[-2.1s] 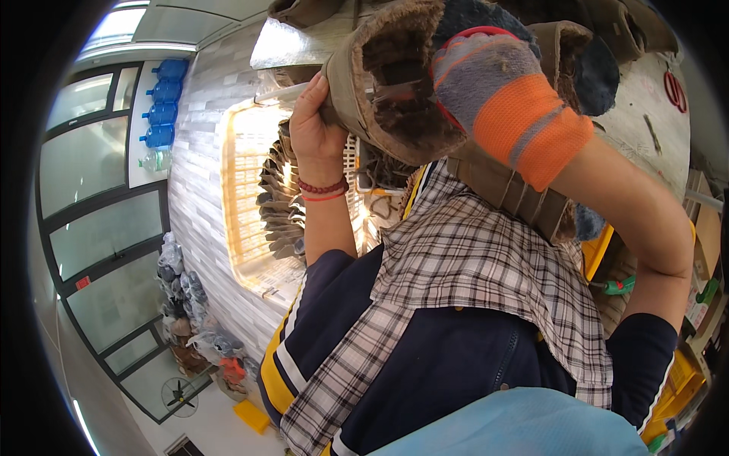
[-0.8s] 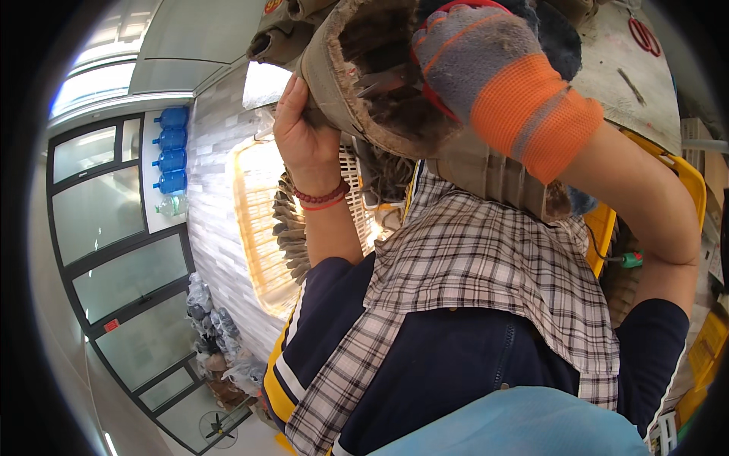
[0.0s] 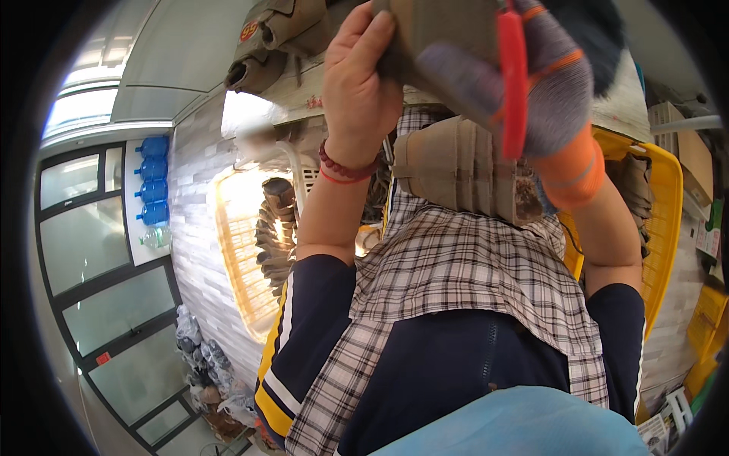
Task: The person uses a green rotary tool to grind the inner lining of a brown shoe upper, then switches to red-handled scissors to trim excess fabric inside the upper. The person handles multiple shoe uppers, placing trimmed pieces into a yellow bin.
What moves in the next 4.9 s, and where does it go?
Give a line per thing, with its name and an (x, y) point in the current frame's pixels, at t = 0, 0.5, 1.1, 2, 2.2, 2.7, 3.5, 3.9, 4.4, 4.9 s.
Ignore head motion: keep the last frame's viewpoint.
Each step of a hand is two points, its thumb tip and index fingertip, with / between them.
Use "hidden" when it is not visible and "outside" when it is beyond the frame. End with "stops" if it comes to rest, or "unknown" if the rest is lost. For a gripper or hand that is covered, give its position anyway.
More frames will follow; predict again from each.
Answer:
red-handled scissors: (510, 40) (607, 78) (593, 72) (520, 74) (524, 77) (563, 74) (523, 98) (601, 76) (594, 47) (596, 82)
brown fur-lined shoe upper: (467, 40) (583, 84) (562, 70) (533, 34) (533, 34) (533, 34) (533, 34) (533, 34) (541, 47) (558, 82)
brown fur-lined shoe upper: hidden (461, 61) (404, 55) (425, 81) (429, 82) (438, 85) (426, 87) (404, 78) (404, 61) (515, 82)
left hand: (379, 33)/(398, 8) (405, 54)/(418, 49) (329, 72)/(343, 56) (335, 70)/(351, 56) (337, 69)/(354, 57) (348, 72)/(364, 59) (328, 81)/(347, 67) (309, 86)/(328, 72) (333, 66)/(344, 54) (466, 48)/(485, 49)
right hand: (470, 60)/(492, 3) (573, 85)/(590, 72) (568, 75)/(577, 66) (536, 82)/(538, 60) (539, 84)/(541, 63) (541, 83)/(540, 66) (533, 112)/(542, 94) (589, 76)/(600, 75) (559, 59)/(561, 35) (549, 105)/(542, 78)

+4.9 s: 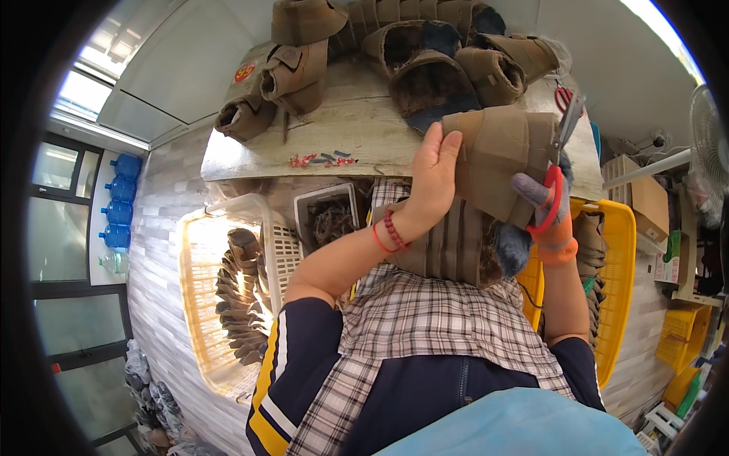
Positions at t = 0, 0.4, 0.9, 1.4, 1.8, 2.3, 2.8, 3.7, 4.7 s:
red-handled scissors: (557, 160) (590, 160) (589, 173) (566, 155) (602, 199) (619, 214) (620, 203) (541, 223) (582, 242)
brown fur-lined shoe upper: (530, 165) (552, 164) (551, 168) (538, 166) (555, 194) (603, 192) (600, 183) (523, 250) (530, 237)
brown fur-lined shoe upper: (487, 160) (519, 151) (513, 158) (508, 159) (545, 176) (582, 181) (579, 176) (500, 247) (512, 231)
brown fur-lined shoe upper: (433, 89) (440, 96) (375, 104) (460, 99) (554, 129) (534, 167) (523, 161) (474, 244) (492, 228)
stack of nested brown shoe uppers: (453, 242) (453, 242) (453, 242) (453, 242) (453, 242) (453, 242) (453, 242) (424, 245) (430, 222)
left hand: (457, 132)/(470, 133) (406, 75)/(397, 66) (333, 127)/(328, 123) (446, 152)/(459, 152) (541, 243)/(552, 240) (500, 209)/(497, 161) (502, 165)/(510, 142) (470, 238)/(461, 234) (391, 60)/(353, 47)
right hand: (517, 181)/(513, 158) (559, 166)/(564, 146) (549, 191)/(550, 169) (522, 177)/(521, 154) (586, 194)/(585, 168) (583, 220)/(591, 180) (564, 220)/(573, 181) (510, 264)/(502, 230) (575, 249)/(562, 239)

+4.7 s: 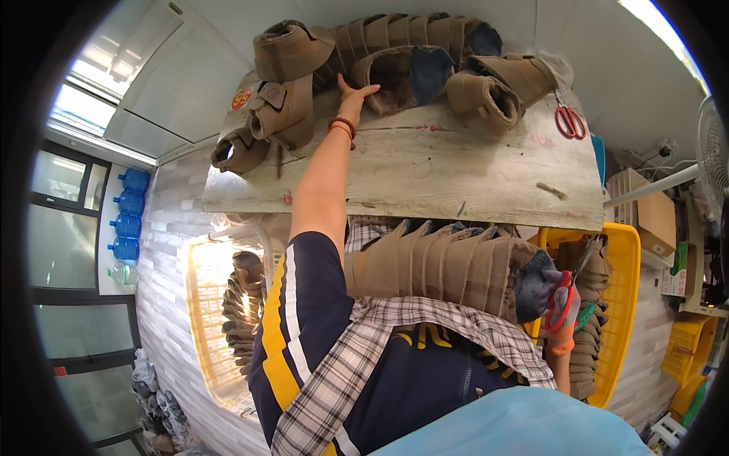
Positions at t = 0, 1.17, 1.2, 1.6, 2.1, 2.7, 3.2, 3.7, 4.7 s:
red-handled scissors: (572, 279) (550, 184) (543, 167) (529, 141) (525, 133) (548, 149) (529, 141) (530, 147) (546, 99)
brown fur-lined shoe upper: (484, 103) (489, 113) (491, 114) (488, 112) (486, 112) (487, 112) (490, 114) (488, 115) (369, 150)
brown fur-lined shoe upper: (519, 78) (519, 78) (519, 78) (519, 78) (519, 78) (519, 78) (519, 78) (519, 78) (499, 100)
left hand: (378, 89)/(341, 76) (462, 116)/(477, 111) (463, 116)/(478, 111) (471, 117)/(482, 112) (476, 117)/(485, 111) (474, 117)/(482, 111) (478, 122)/(487, 116) (478, 123)/(487, 116) (335, 175)/(342, 173)
right hand: (563, 287)/(552, 275) (544, 185)/(544, 206) (538, 174)/(542, 198) (518, 143)/(537, 176) (516, 136)/(539, 170) (547, 150)/(548, 184) (519, 141)/(536, 180) (525, 149)/(538, 183) (529, 110)/(544, 96)

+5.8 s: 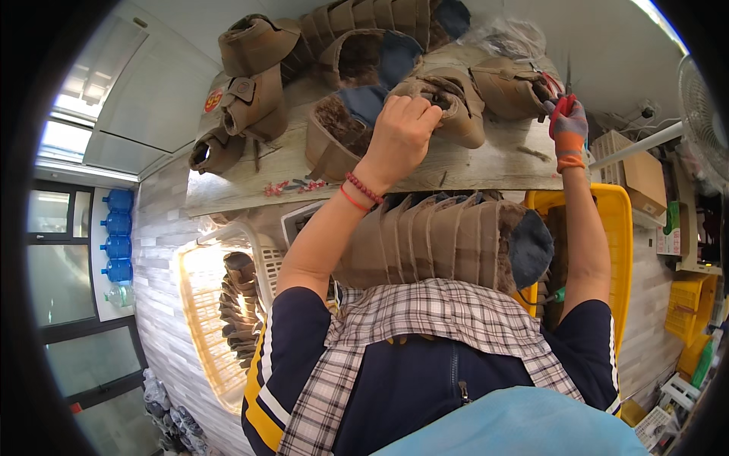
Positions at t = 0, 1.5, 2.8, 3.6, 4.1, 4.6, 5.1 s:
red-handled scissors: (566, 100) (423, 102) (487, 90) (526, 91) (554, 83) (527, 107) (525, 105)
brown fur-lined shoe upper: (339, 137) (334, 132) (363, 145) (351, 134) stops
brown fur-lined shoe upper: (447, 105) (389, 107) (393, 140) stops
brown fur-lined shoe upper: (513, 89) (513, 93) (513, 93) (487, 89) (484, 90) (478, 97) (479, 98)
left hand: (432, 122)/(437, 116) (322, 137)/(333, 126) (321, 146)/(322, 141) (470, 81)/(470, 73) (451, 64)/(455, 53) (464, 71)/(469, 60) (461, 74)/(468, 63)
right hand: (543, 101)/(557, 98) (397, 137)/(408, 109) (477, 95)/(480, 90) (512, 93)/(525, 97) (534, 95)/(556, 92) (530, 123)/(547, 121) (532, 120)/(550, 122)

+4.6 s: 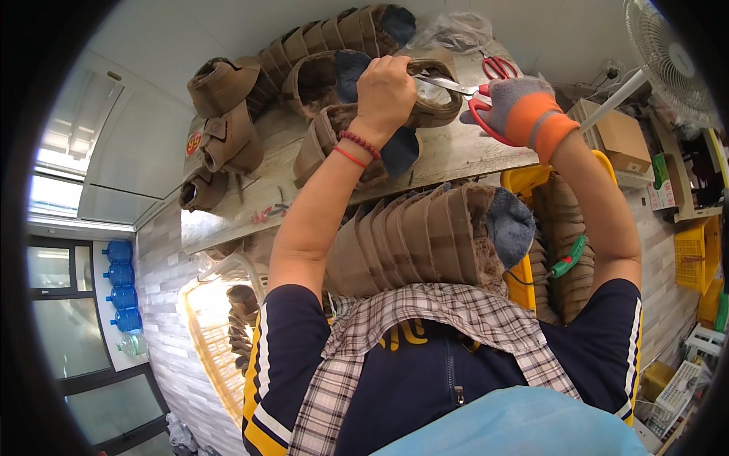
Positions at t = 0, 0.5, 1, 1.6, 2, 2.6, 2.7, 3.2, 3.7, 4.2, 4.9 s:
red-handled scissors: (472, 91) (471, 89) (495, 95) (461, 95) (487, 92) (446, 83) (416, 79) (408, 97) (436, 89) (506, 61) (459, 54)
brown fur-lined shoe upper: (321, 150) (321, 150) (321, 150) (321, 150) (321, 150) (321, 150) (321, 150) (344, 153) (369, 137) (365, 138) (343, 147)
brown fur-lined shoe upper: (359, 148) (359, 148) (359, 148) (359, 148) (359, 148) (359, 148) (359, 148) (372, 143) (401, 128) (404, 128) (376, 138)
brown fur-lined shoe upper: (428, 93) (429, 95) (428, 89) (425, 92) (423, 93) (431, 116) (416, 117) (416, 134) (443, 121) (478, 106) (438, 105)
right hand: (476, 105)/(495, 100) (479, 102)/(499, 100) (488, 113)/(512, 99) (466, 106)/(492, 107) (482, 113)/(506, 94) (415, 113)/(420, 94) (395, 111)/(402, 98) (392, 127)/(390, 120) (419, 108)/(422, 107) (484, 80)/(469, 74) (454, 77)/(445, 75)

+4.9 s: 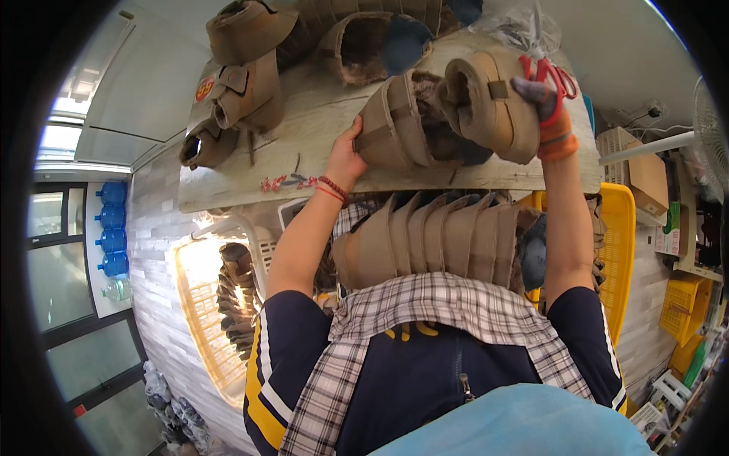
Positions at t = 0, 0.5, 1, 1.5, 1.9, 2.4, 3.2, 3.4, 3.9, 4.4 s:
red-handled scissors: (538, 63) (489, 78) (451, 77) (457, 82) (490, 87) (494, 59) (519, 65) (517, 64) (554, 94) (550, 57)
brown fur-lined shoe upper: (492, 103) (458, 119) stops
brown fur-lined shoe upper: (376, 47) (376, 47) (376, 47) (376, 47) (367, 45) outside (502, 55) (508, 59) (498, 55) (549, 90)
left hand: (356, 117)/(375, 113) (355, 118)/(375, 114) (357, 114)/(377, 110) (353, 111)/(356, 112) (341, 64)/(330, 66) (329, 40)/(300, 18) (421, 80)/(386, 32) (425, 81)/(397, 31) (430, 75)/(394, 33) (386, 98)/(367, 79)
right hand: (526, 85)/(515, 79) (468, 104)/(468, 100) (432, 105)/(437, 91) (447, 96)/(450, 94) (480, 103)/(502, 99) (495, 81)/(515, 57) (531, 88)/(552, 76) (530, 86)/(551, 77) (546, 111)/(569, 98) (516, 73)/(534, 67)

